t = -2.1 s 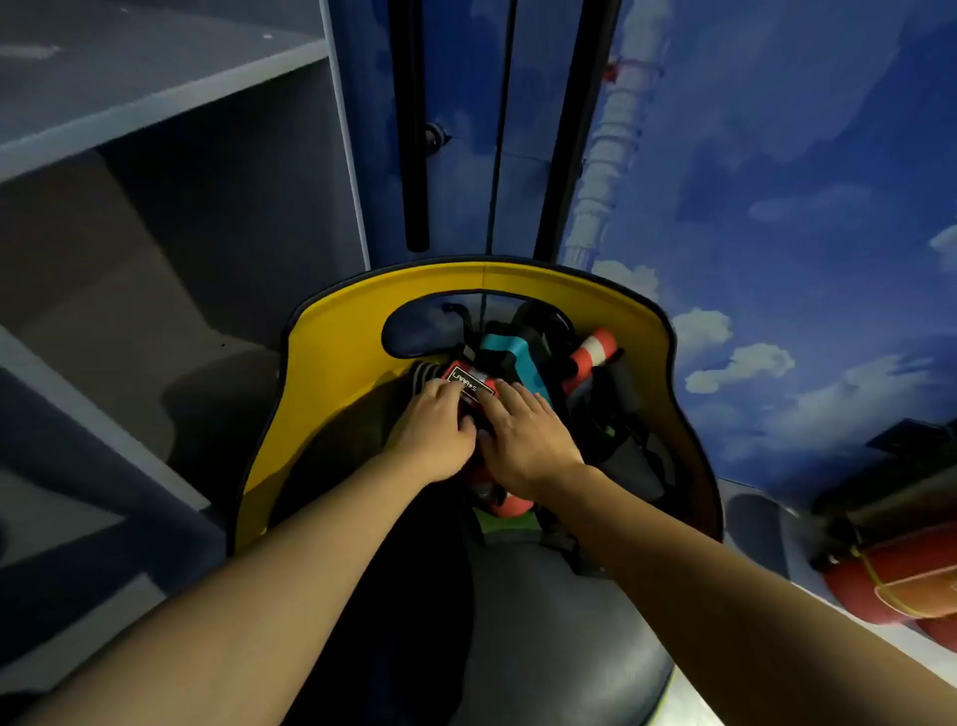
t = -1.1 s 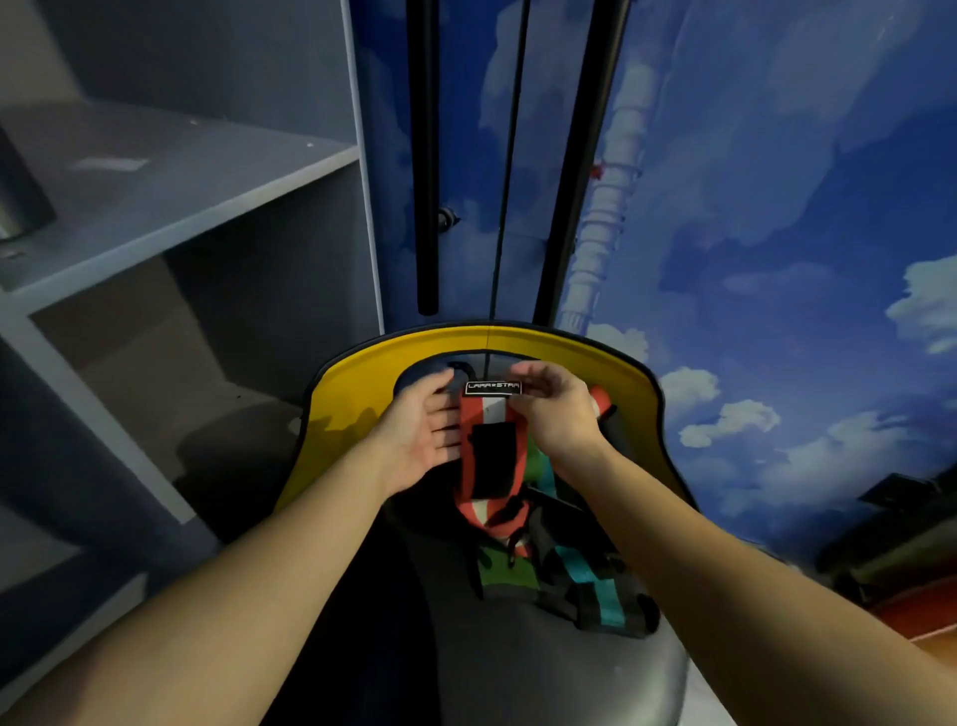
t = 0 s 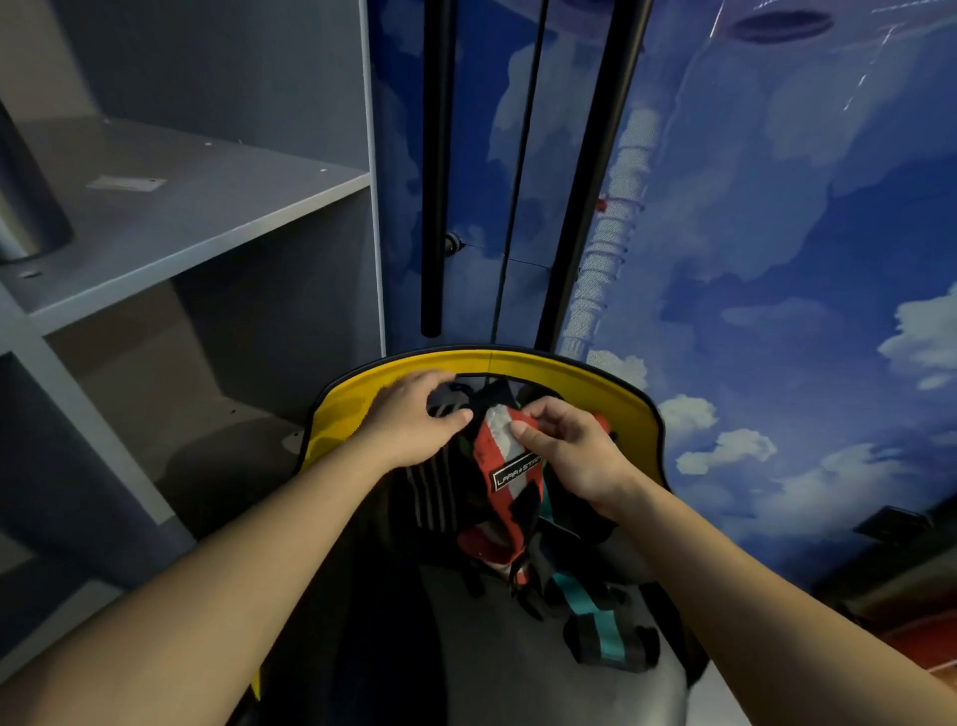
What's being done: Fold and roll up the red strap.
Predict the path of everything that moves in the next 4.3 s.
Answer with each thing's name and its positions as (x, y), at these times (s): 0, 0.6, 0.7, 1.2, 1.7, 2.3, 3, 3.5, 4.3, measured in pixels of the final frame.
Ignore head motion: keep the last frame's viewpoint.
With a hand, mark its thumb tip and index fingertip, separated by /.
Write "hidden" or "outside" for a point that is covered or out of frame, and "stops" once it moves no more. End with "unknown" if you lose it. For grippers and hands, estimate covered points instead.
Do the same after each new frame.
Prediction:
red strap with grey stripe: (505, 486) (516, 493) (520, 493) (515, 501) (526, 497) (534, 483) (554, 441) (566, 415) (502, 509)
green and black strap with white stripes: (434, 486) (438, 488) (441, 492) (435, 491) (452, 489) (449, 455) (418, 572) stops
left hand: (469, 410)/(454, 377) (476, 416)/(473, 387) (482, 414)/(482, 390) (480, 419)/(473, 401) (498, 405)/(491, 390) (448, 397)/(440, 392) (543, 361)/(550, 356) (533, 252)/(556, 257) (491, 362)/(502, 358)
right hand: (512, 425)/(515, 430) (515, 425)/(527, 411) (512, 399)/(517, 386) (518, 396)/(523, 397) (547, 414)/(549, 422) (579, 379)/(578, 393) (606, 267)/(599, 280) (632, 265)/(613, 276) (540, 375)/(535, 383)

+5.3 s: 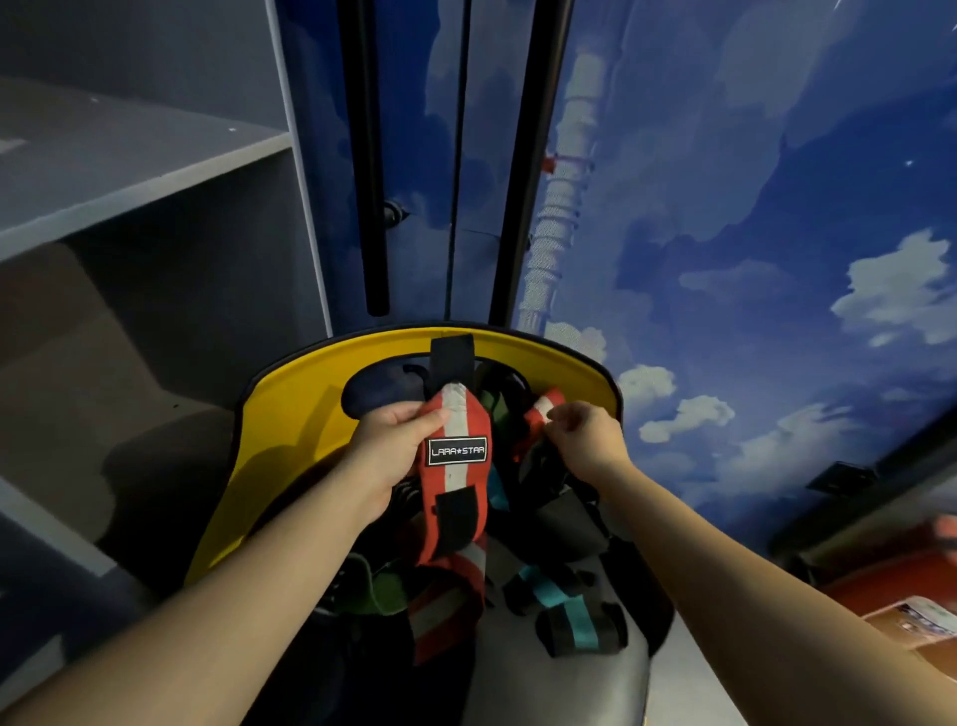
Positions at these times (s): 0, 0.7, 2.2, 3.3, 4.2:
red strap with grey stripe: (453, 494) (445, 492) (444, 491) (396, 478) (389, 489)
red strap with grey stripe: (541, 412) (548, 414) (478, 379) (475, 336) (450, 441)
left hand: (449, 411)/(453, 406) (437, 412)/(443, 408) (410, 301)/(416, 310) (371, 344)/(375, 343) (402, 319)/(395, 298)
right hand: (550, 421)/(552, 417) (517, 438)/(553, 415) (456, 381)/(456, 366) (506, 276)/(484, 254) (491, 345)/(460, 323)

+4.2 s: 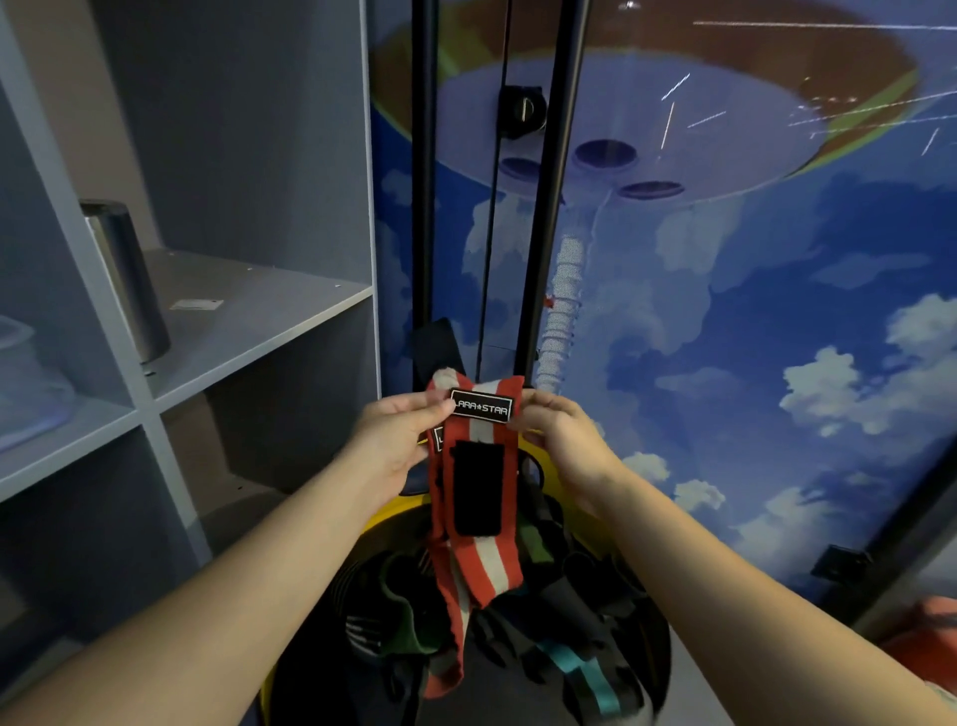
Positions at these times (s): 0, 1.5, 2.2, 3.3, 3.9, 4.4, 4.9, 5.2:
red strap with grey stripe: (443, 516) (444, 493) (461, 610) (457, 620) (461, 505) (497, 463) (508, 481) (520, 511)
red strap with grey stripe: (483, 479) (510, 473) (496, 465) (487, 462) (506, 567) (447, 630) (442, 685) outside
left hand: (454, 408)/(450, 396) (444, 352)/(438, 340) (460, 338)/(487, 327) (474, 332)/(476, 321) (486, 300)/(508, 293) (476, 297)/(486, 286) (501, 299)/(509, 295) (503, 287)/(503, 303)
right hand: (507, 423)/(489, 410) (526, 361)/(522, 360) (509, 330)/(508, 325) (525, 336)/(532, 328) (512, 299)/(502, 315) (547, 294)/(526, 292) (579, 296)/(565, 309) (603, 283)/(580, 293)

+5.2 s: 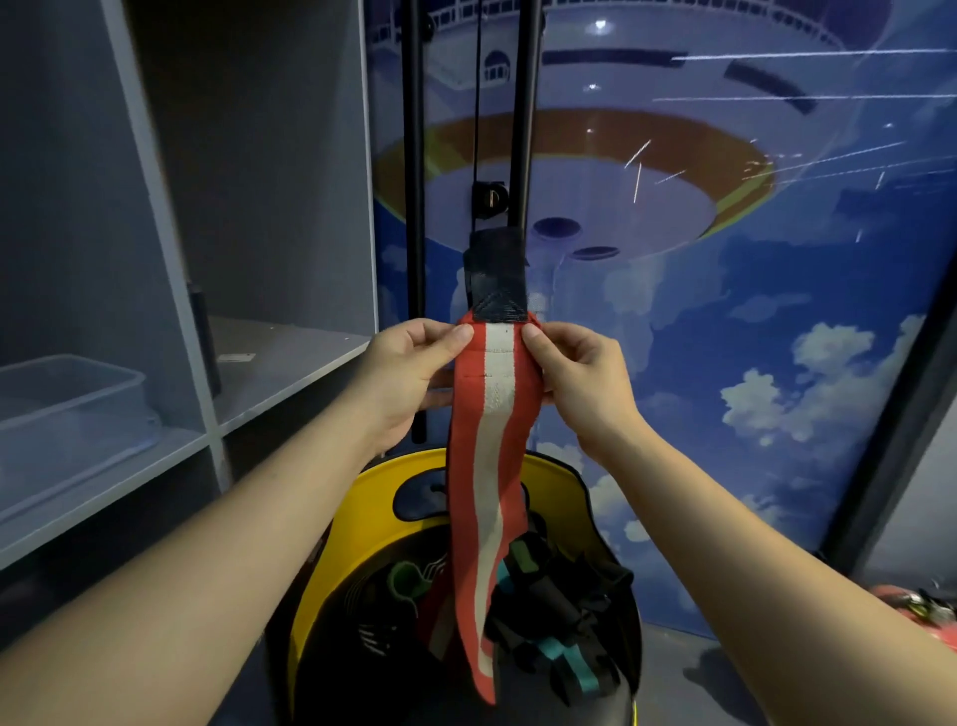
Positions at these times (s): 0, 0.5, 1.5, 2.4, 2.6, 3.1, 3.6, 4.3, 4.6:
red strap with grey stripe: (486, 472) (487, 562) (451, 573) (459, 625) (456, 635) (455, 635) (456, 641) (457, 647) (457, 651)
red strap with grey stripe: (440, 621) (529, 663) (439, 671) (443, 700) (442, 711) (439, 699) hidden hidden hidden
left hand: (468, 329)/(468, 339) (454, 403)/(452, 416) (435, 470)/(434, 473) (427, 534)/(438, 529) (426, 570)/(435, 568) (439, 724)/(427, 714) outside outside outside
right hand: (529, 324)/(519, 331) (510, 398)/(506, 412) (465, 470)/(469, 475) (471, 541)/(465, 524) (473, 581)/(467, 561) (493, 715)/(487, 704) outside/(481, 711) outside outside

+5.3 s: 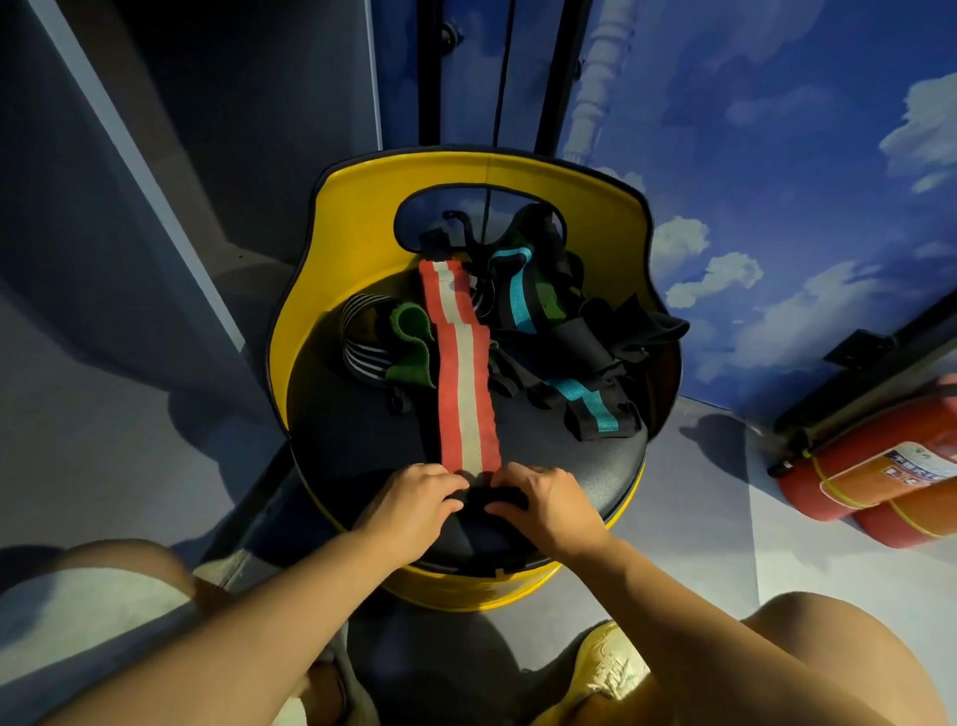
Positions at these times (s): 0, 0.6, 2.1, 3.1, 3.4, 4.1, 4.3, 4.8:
left hand: (461, 497)/(469, 471) (455, 492)/(458, 484) (456, 480)/(452, 466) (453, 467)/(442, 434) (444, 486)/(443, 452) (444, 437)/(438, 427) (443, 456)/(439, 432) (447, 442)/(438, 468)
right hand: (488, 502)/(489, 483) (490, 491)/(497, 486) (488, 477)/(491, 453) (489, 471)/(492, 429) (495, 480)/(493, 447) (493, 435)/(501, 442) (494, 459)/(498, 441) (498, 441)/(499, 441)

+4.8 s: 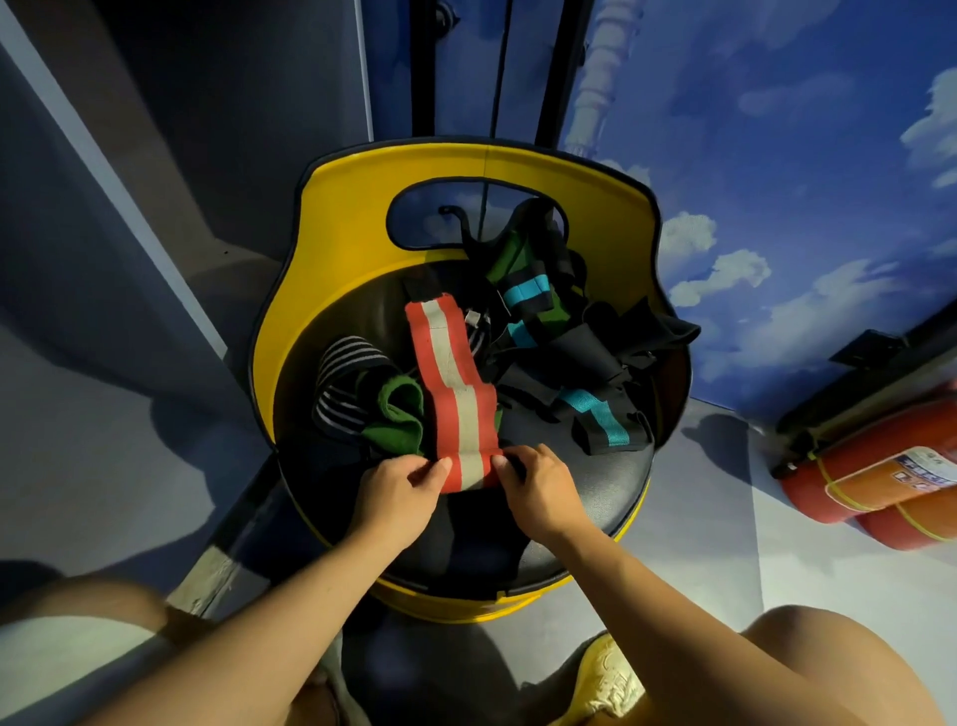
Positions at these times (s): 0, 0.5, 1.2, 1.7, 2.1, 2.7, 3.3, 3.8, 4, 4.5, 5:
red strap with grey stripe: (462, 401) (460, 401) (460, 387) (451, 337) (425, 297) (404, 293) (394, 273) (388, 238) (390, 257) (417, 300) (425, 350)
green and black strap with white stripes: (371, 398) (371, 398) (371, 398) (371, 398) (371, 398) (383, 349) (394, 348) (460, 309) (484, 297) (493, 296) (495, 311)
left hand: (444, 456)/(435, 484) (443, 455)/(439, 445) (446, 419)/(437, 411) (429, 335)/(425, 318) (400, 289)/(394, 273) (374, 288)/(367, 271) (365, 264)/(356, 244) (360, 238)/(343, 213) (362, 260)/(344, 237) (395, 307)/(383, 281) (407, 369)/(395, 342)
right hand: (498, 455)/(499, 454) (486, 476)/(498, 455) (492, 438)/(492, 393) (489, 369)/(497, 315) (484, 406)/(492, 338) (360, 436)/(346, 381) (367, 425)/(356, 395) (476, 390)/(462, 363) (511, 377)/(497, 350) (516, 373)/(500, 342) (524, 400)/(507, 352)

